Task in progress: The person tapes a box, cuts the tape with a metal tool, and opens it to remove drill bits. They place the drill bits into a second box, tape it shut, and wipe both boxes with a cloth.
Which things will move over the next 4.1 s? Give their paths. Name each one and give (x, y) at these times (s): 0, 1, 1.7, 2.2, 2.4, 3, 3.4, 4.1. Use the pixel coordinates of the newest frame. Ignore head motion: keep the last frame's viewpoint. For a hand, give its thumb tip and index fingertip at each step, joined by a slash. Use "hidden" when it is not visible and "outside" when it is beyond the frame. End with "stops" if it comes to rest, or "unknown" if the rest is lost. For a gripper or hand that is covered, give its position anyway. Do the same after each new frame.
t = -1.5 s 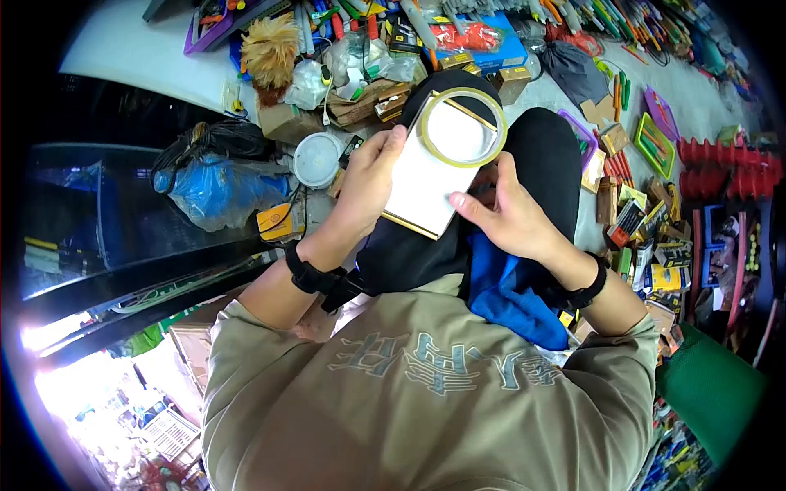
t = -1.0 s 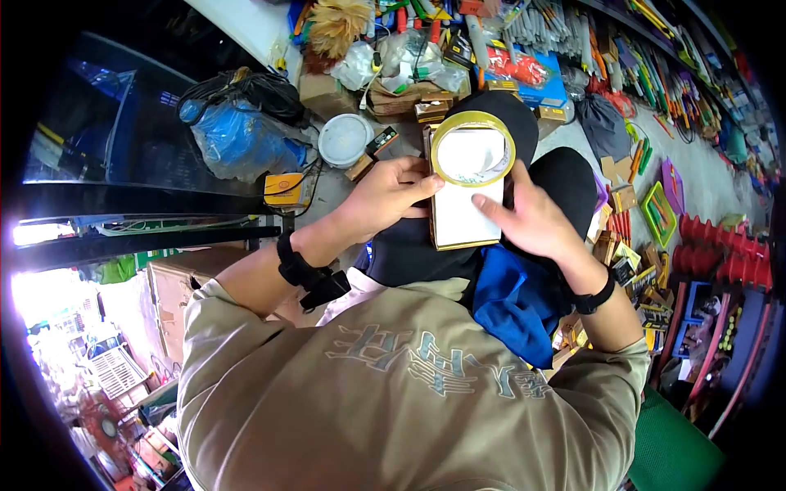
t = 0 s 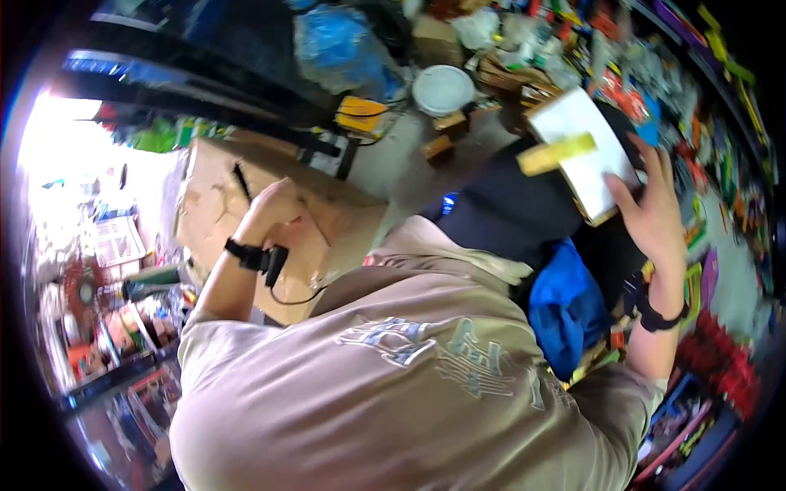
gold and white drill bit box: (583, 156) (596, 158) (565, 284) (549, 312) (567, 308) (548, 301) (546, 306) (540, 308)
roll of clear yellowish tape: (556, 153) (546, 157) (586, 222) (567, 260) (564, 254) (567, 252) (566, 269) hidden
long thin metal tool: (312, 218) (642, 197) (638, 286) (660, 330) (639, 330) (624, 331) (615, 343) (599, 358)
left hand: (295, 209)/(299, 204) (526, 177)/(617, 133) (605, 266)/(634, 196) (578, 287)/(609, 244) (593, 276)/(602, 243) (598, 262)/(598, 241) (592, 273)/(597, 269) (575, 277)/(578, 271)
right hand: (614, 174)/(633, 136) (624, 198)/(632, 177) (608, 317)/(628, 270) (684, 341)/(665, 308) (631, 325)/(631, 306) (602, 311)/(604, 301) (595, 319)/(601, 311) (583, 332)/(596, 322)

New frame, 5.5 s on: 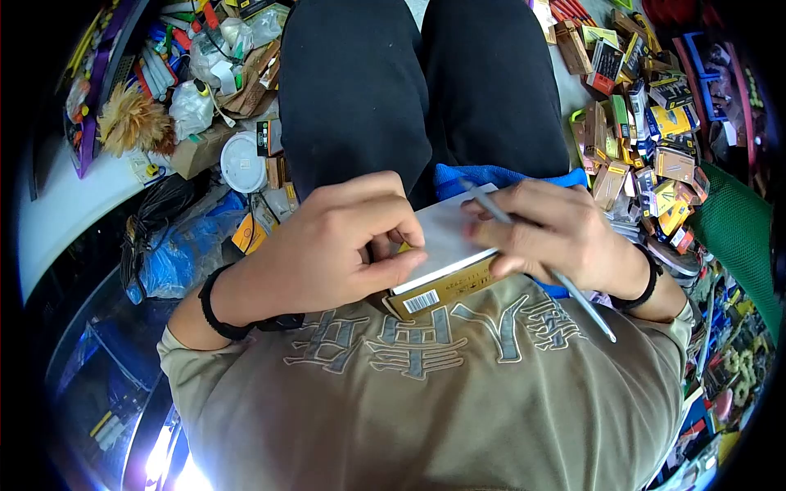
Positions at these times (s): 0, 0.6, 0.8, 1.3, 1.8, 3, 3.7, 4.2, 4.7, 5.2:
gold and white drill bit box: (448, 258) (462, 254) (463, 266) (463, 266) (469, 268) (473, 265) (463, 222) (463, 215) (457, 193) (494, 160)
roll of clear yellowish tape: (403, 247) (385, 229) (498, 242) (532, 305) (526, 335) (526, 328) (508, 284) (503, 271) (515, 253) (511, 222)
long thin metal tool: (543, 258) (569, 246) (621, 313) (599, 357) (585, 310) (558, 306) (550, 261) (551, 243) (554, 253) (549, 229)
left hand: (412, 255)/(405, 245) (395, 232)/(383, 212) (488, 212)/(486, 168) (522, 241)/(508, 240) (483, 240)/(468, 246) (457, 297)/(480, 229) (451, 238)/(469, 180) (450, 233)/(485, 176) (432, 254)/(462, 187) (448, 265)/(519, 143)
right hand: (488, 266)/(494, 235) (547, 286)/(509, 224) (584, 259)/(554, 210) (534, 362)/(526, 348) (542, 340)/(513, 354) (534, 320)/(509, 329) (524, 258)/(490, 296) (529, 232)/(496, 277) (522, 274)/(520, 254) (516, 241)/(521, 254)

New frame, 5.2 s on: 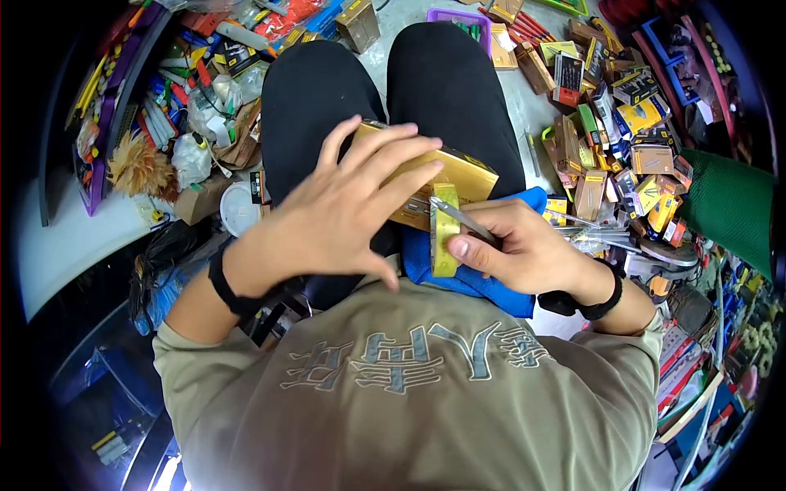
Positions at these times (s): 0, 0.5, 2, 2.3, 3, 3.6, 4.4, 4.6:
gold and white drill bit box: (424, 179) (420, 160) (416, 158) (414, 163) (414, 154) (414, 161) (411, 172) (411, 172)
roll of clear yellowish tape: (445, 230) (428, 220) (406, 215) (421, 220) (407, 214) (402, 213) (390, 222) (393, 226)
long thin metal tool: (481, 231) (577, 156) (519, 197) (526, 150) (476, 81) (412, 87) (457, 95) (457, 93)
left hand: (399, 276)/(437, 160) (426, 282)/(436, 170) (414, 187)/(419, 164) (409, 189)/(423, 169) (408, 188)/(419, 164) (410, 182)/(420, 162) (406, 198)/(413, 180) (406, 197)/(416, 182)
right hand: (447, 244)/(462, 258) (593, 109)/(511, 117) (478, 190)/(475, 174) (481, 155)/(474, 145) (446, 118)/(446, 121) (418, 145)/(435, 134) (441, 129)/(439, 145) (442, 118)/(434, 140)

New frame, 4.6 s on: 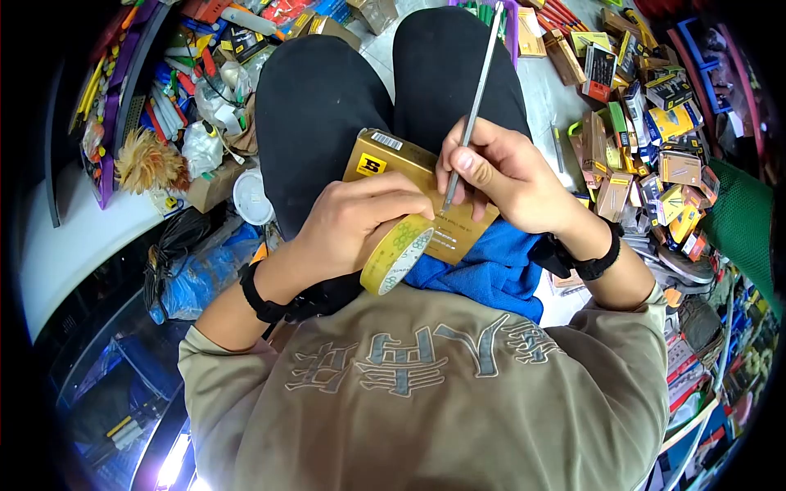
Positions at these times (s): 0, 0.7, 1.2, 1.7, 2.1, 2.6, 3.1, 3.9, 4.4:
gold and white drill bit box: (419, 194) (417, 195) (417, 197) (419, 197) (416, 197) (423, 201) (420, 200) (415, 214) (421, 214)
roll of clear yellowish tape: (397, 254) (401, 262) (391, 256) (401, 266) (403, 269) (374, 257) (364, 260) (340, 317) (357, 291)
long thin metal tool: (474, 110) (416, 179) (414, 175) (494, 125) (466, 120) (437, 137) (485, 106) (453, 213) (420, 285)
left hand: (412, 223)/(424, 207) (415, 224)/(430, 216) (403, 221)/(427, 209) (397, 227)/(427, 225) (404, 229)/(428, 225) (395, 217)/(402, 207) (370, 235)/(384, 234) (335, 276)/(346, 277) (313, 244)/(313, 234)
right hand: (454, 144)/(445, 164) (455, 220)/(457, 217) (456, 211)/(444, 205) (459, 186)/(470, 195) (433, 177)/(446, 181) (423, 197)/(442, 193) (465, 168)/(478, 172) (465, 234)/(454, 212) (389, 359)/(377, 298)

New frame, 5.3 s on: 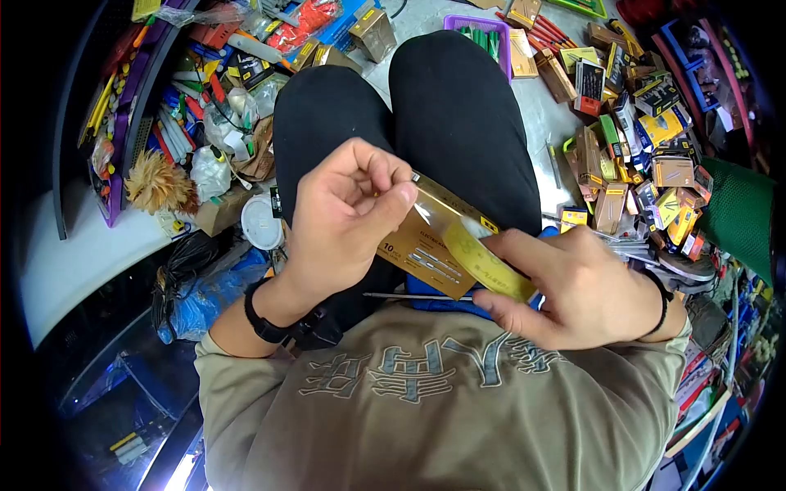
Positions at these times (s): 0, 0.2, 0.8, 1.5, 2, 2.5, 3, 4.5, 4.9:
gold and white drill bit box: (432, 233) (432, 233) (416, 232) (424, 231) (429, 233) (424, 240) (394, 217) (407, 224) (427, 255)
roll of clear yellowish tape: (489, 264) (484, 272) (437, 264) (477, 275) (499, 276) (511, 274) (478, 235) (371, 157) (432, 224)
long thin metal tool: (430, 297) (430, 297) (430, 297) (430, 297) (430, 297) (430, 297) (430, 297) (449, 322) (543, 218)
left hand: (411, 192)/(388, 186) (387, 200)/(361, 202) (371, 190)/(357, 202) (377, 181)/(367, 179) (427, 200)/(399, 150) (434, 232)/(405, 183) (402, 202)/(364, 171) (430, 219)/(410, 140) (429, 262)/(401, 163)
right hand: (489, 301)/(490, 252) (477, 311)/(485, 259) (432, 286)/(441, 252) (477, 289)/(457, 240) (504, 305)/(500, 255) (523, 295)/(516, 256) (508, 250)/(490, 222) (477, 325)/(485, 308) (565, 261)/(546, 257)

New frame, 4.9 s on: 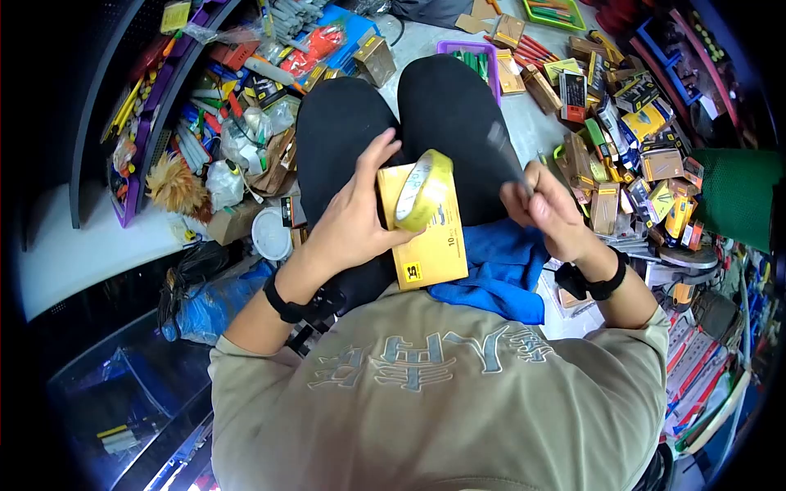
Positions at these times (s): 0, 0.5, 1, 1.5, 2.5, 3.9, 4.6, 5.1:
roll of clear yellowish tape: (424, 190) (391, 185) (355, 177) (354, 188) (378, 231) (376, 236) (376, 240) (375, 251)
long thin metal tool: (516, 172) (530, 205) (479, 232) (467, 239) (468, 245) (464, 243) (466, 245) (463, 192)
left hand: (423, 225)/(396, 141) (392, 229)/(425, 147) (380, 242)/(350, 134) (368, 251)/(339, 158) (394, 200)/(380, 192) (390, 199)/(377, 195) (389, 197)/(375, 196) (385, 206)/(375, 205)
right hand: (537, 197)/(525, 207) (469, 210)/(496, 201) (427, 220)/(428, 211) (419, 214)/(419, 206) (417, 216)/(416, 204) (429, 218)/(418, 207) (427, 215)/(423, 205) (428, 164)/(430, 152)

